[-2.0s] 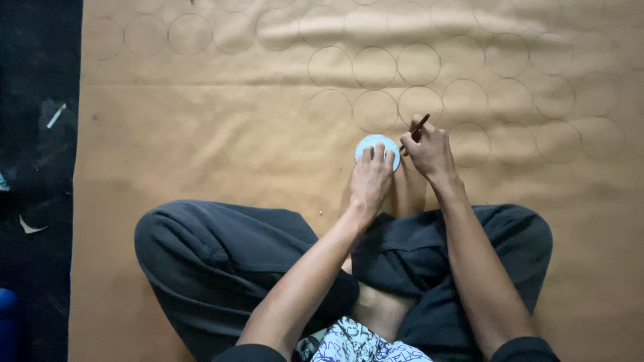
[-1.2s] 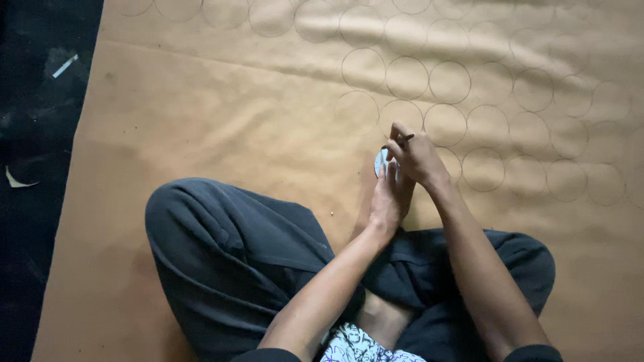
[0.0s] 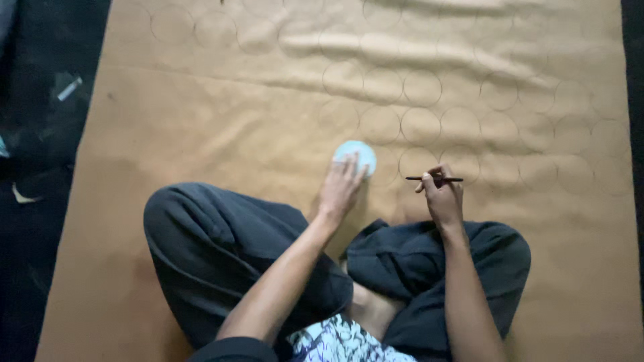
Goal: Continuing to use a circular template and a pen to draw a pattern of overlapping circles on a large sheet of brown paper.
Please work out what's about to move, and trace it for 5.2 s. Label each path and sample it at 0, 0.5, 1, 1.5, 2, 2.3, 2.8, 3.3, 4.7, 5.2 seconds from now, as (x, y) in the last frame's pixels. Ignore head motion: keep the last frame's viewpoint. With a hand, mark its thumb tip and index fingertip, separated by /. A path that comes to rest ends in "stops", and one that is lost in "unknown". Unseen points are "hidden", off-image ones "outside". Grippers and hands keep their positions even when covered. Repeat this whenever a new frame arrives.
light blue circular template: (355, 160) (337, 164) stops
black pen: (435, 179) (431, 177) (428, 176) (427, 176) (426, 176) (425, 177) (389, 165) (392, 166) (376, 158) (361, 136)
left hand: (356, 188)/(370, 172) (341, 190)/(351, 170) (344, 182)/(351, 168) stops
right hand: (425, 181)/(426, 181) (422, 179)/(422, 180) (420, 178)/(419, 179) (418, 178)/(418, 178) (417, 178)/(416, 179) (416, 179)/(416, 179) (380, 169)/(380, 166) (384, 170)/(384, 166) (368, 160)/(368, 166) (352, 139)/(354, 145)

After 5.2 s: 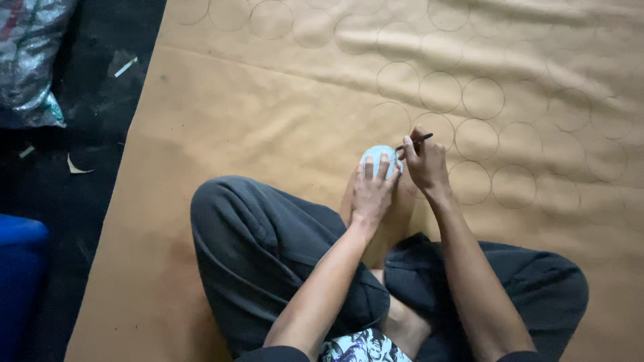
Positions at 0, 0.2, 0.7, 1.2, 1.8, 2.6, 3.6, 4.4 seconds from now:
light blue circular template: (381, 165) (379, 165) (381, 168) (382, 165) (382, 166) (383, 168) (382, 169) (377, 183)
black pen: (415, 142) (400, 139) (374, 141) (396, 133) (423, 167) (393, 187) hidden (467, 232)
left hand: (391, 189)/(399, 173) (390, 188)/(399, 176) (395, 187)/(401, 171) (393, 183)/(400, 178) (387, 181)/(394, 176) (391, 171)/(397, 164) (389, 187)/(395, 169) (390, 230)/(393, 198)
right hand: (405, 144)/(406, 150) (391, 141)/(392, 147) (367, 151)/(370, 149) (386, 141)/(390, 142) (412, 172)/(415, 177) (384, 195)/(385, 195) (377, 172)/(379, 183) (456, 233)/(448, 229)

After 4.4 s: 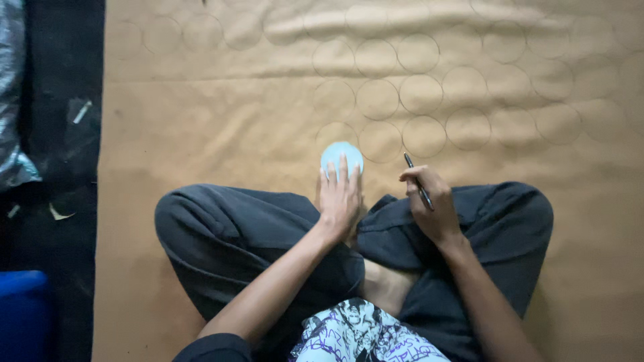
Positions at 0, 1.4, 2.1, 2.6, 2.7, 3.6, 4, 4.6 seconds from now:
light blue circular template: (342, 162) (289, 66) stops
black pen: (419, 182) (404, 186) (396, 237) (384, 335) (381, 351) outside outside (306, 135)
left hand: (362, 202)/(357, 171) (330, 99)/(317, 81) (363, 238)/(354, 239) (346, 284)/(277, 264) (340, 286)/(346, 273) outside outside (309, 230)/(310, 225)
right hand: (409, 186)/(400, 184) (396, 191)/(388, 191) (387, 252)/(378, 246) (376, 344)/(380, 325) (370, 358)/(373, 349) outside outside (326, 126)/(318, 126)

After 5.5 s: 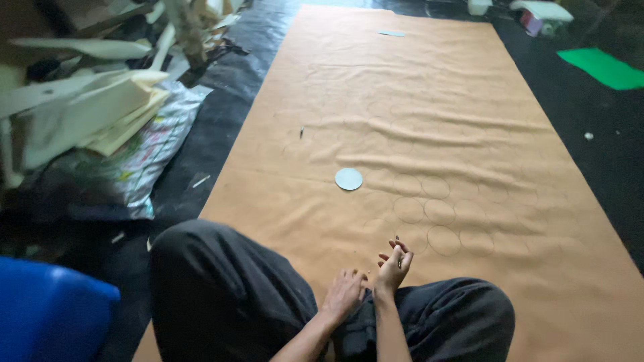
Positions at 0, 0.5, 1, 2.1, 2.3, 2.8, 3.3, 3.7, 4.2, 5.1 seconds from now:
black pen: (399, 252) (396, 236) (373, 221) (373, 218) (373, 219) (370, 220) (369, 219) (368, 220) (369, 220) (374, 220)
left hand: (365, 291)/(368, 284) (368, 259)/(379, 247) (273, 204)/(270, 192) (335, 198)/(336, 180) (314, 198)/(319, 182) (273, 183)/(263, 166) (226, 167)/(201, 159) (360, 186)/(365, 173) (358, 191)/(360, 174) (360, 185)/(359, 175)
right hand: (400, 254)/(397, 249) (395, 238)/(393, 233) (372, 223)/(370, 221) (373, 220)/(370, 219) (372, 221)/(370, 220) (369, 222)/(367, 220) (368, 221)/(367, 219) (367, 222)/(365, 220) (366, 223)/(366, 220) (372, 221)/(372, 219)

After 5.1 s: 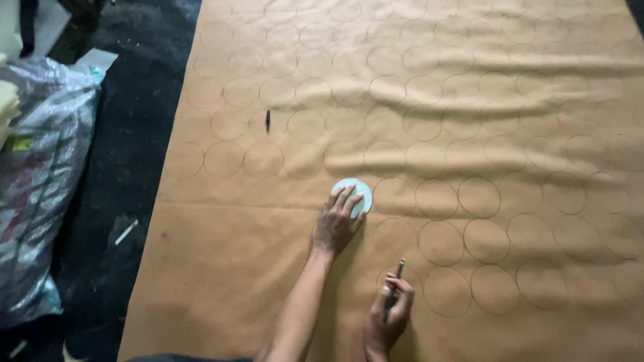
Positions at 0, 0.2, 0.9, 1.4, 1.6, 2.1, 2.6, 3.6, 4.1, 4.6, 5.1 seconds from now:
black pen: (393, 289) (427, 265) (425, 204) (410, 206) (407, 207) (403, 209) (401, 209) (366, 171) (385, 174) (395, 196) (382, 218)
left hand: (365, 218)/(362, 200) (364, 220)/(362, 204) (366, 218)/(365, 205) (368, 217)/(368, 205) (368, 217)/(368, 206) (367, 217)/(367, 206) (369, 218)/(367, 206) (363, 218)/(365, 207) (369, 216)/(367, 204) (370, 218)/(367, 198) (360, 177)/(362, 183)
right hand: (391, 293)/(390, 287) (426, 264)/(425, 260) (416, 203)/(417, 202) (401, 205)/(403, 203) (397, 208)/(399, 206) (392, 211)/(392, 212) (392, 211)/(392, 212) (358, 176)/(359, 180) (376, 178)/(379, 184) (383, 199)/(386, 207) (368, 222)/(368, 227)

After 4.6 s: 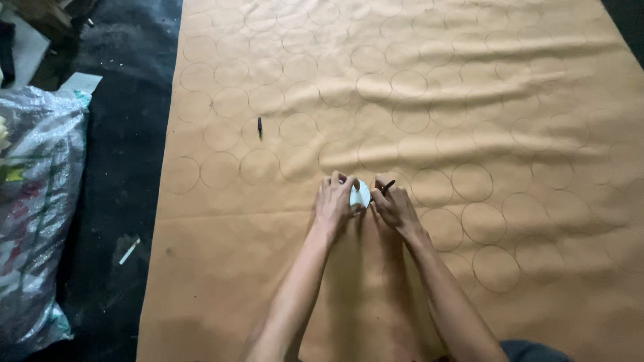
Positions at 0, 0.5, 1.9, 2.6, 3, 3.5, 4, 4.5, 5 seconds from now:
light blue circular template: (353, 196) (352, 197) (344, 196) (342, 190) (342, 199) (353, 256) (354, 246) stops
black pen: (384, 189) (374, 212) (358, 166) (318, 193) (387, 225) (426, 262) (422, 267) (418, 267) (417, 266)
left hand: (363, 213)/(358, 194) (349, 174)/(351, 179) (359, 217)/(366, 203) (362, 221)/(363, 216) (354, 216)/(363, 205) (360, 278)/(371, 265) (362, 263)/(369, 252) stops
right hand: (373, 193)/(377, 200) (361, 217)/(361, 222) (348, 172)/(352, 176) (319, 205)/(329, 206) (379, 223)/(373, 220) (421, 258)/(415, 258) (421, 265)/(412, 266) (416, 264)/(408, 265) (415, 265)/(407, 265)

